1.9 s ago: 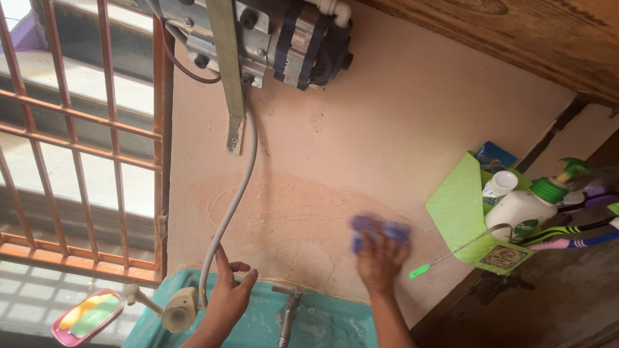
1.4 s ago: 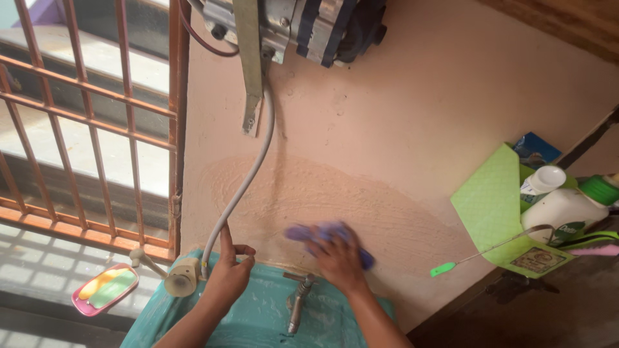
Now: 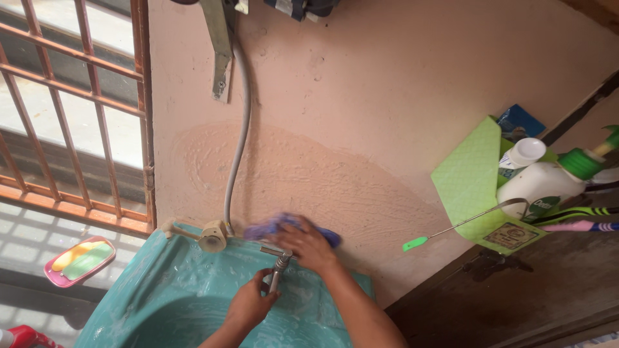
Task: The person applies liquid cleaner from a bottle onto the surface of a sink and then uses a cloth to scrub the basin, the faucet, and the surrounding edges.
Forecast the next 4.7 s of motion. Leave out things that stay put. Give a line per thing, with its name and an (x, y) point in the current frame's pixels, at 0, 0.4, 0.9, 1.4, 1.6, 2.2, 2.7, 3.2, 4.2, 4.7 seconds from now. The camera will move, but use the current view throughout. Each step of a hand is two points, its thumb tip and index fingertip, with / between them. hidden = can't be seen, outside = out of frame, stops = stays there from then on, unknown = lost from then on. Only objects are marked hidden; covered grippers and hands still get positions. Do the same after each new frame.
purple-blue scrubbing cloth: (291, 232) (326, 206) (207, 194) (305, 219) (344, 255) (341, 299) (212, 290) (171, 310) outside outside
left hand: (277, 295)/(269, 272) (252, 246)/(237, 217) (223, 243)/(197, 217) (228, 260)/(204, 226) (239, 290)/(241, 272) outside/(273, 324) (201, 326)/(203, 301) outside/(179, 329) outside outside
right hand: (295, 250)/(268, 235) (313, 220)/(306, 202) (194, 213)/(174, 201) (298, 238)/(288, 233) (342, 268)/(331, 254) (329, 312)/(335, 289) (208, 328)/(202, 297) outside/(152, 344) outside outside

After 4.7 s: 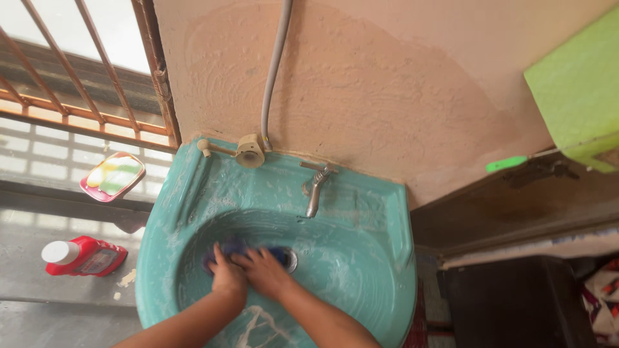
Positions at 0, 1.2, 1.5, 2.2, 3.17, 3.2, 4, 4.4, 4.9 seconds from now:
purple-blue scrubbing cloth: (239, 257) outside (186, 311) outside (394, 201) (394, 203) (400, 243) (366, 290) (187, 206)
left hand: (237, 285)/(234, 266) outside/(261, 347) outside/(166, 319) outside/(248, 320) (402, 322)/(391, 273) (403, 321)/(393, 272) (407, 319)/(396, 263) (367, 325)/(357, 288) (180, 264)/(138, 233)
right hand: (248, 278)/(234, 266) outside outside/(168, 312) outside (395, 196)/(397, 186) (396, 196)/(398, 185) (401, 241)/(403, 224) (370, 291)/(361, 272) (167, 223)/(164, 206)

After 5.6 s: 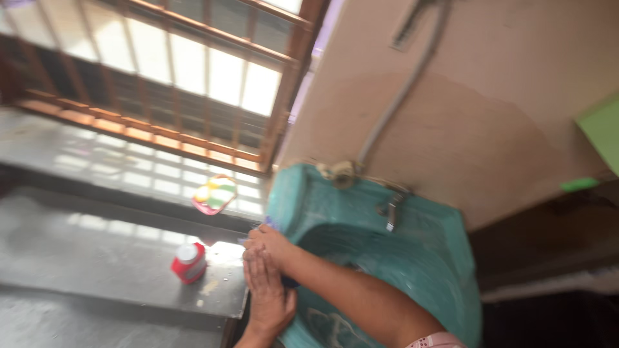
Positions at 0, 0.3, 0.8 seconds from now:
purple-blue scrubbing cloth: (269, 242) (402, 272) (462, 275)
left hand: (290, 287)/(264, 250) (378, 334)/(383, 290) outside/(426, 340)
right hand: (252, 260)/(252, 260) (397, 268)/(386, 254) (466, 264)/(462, 252)

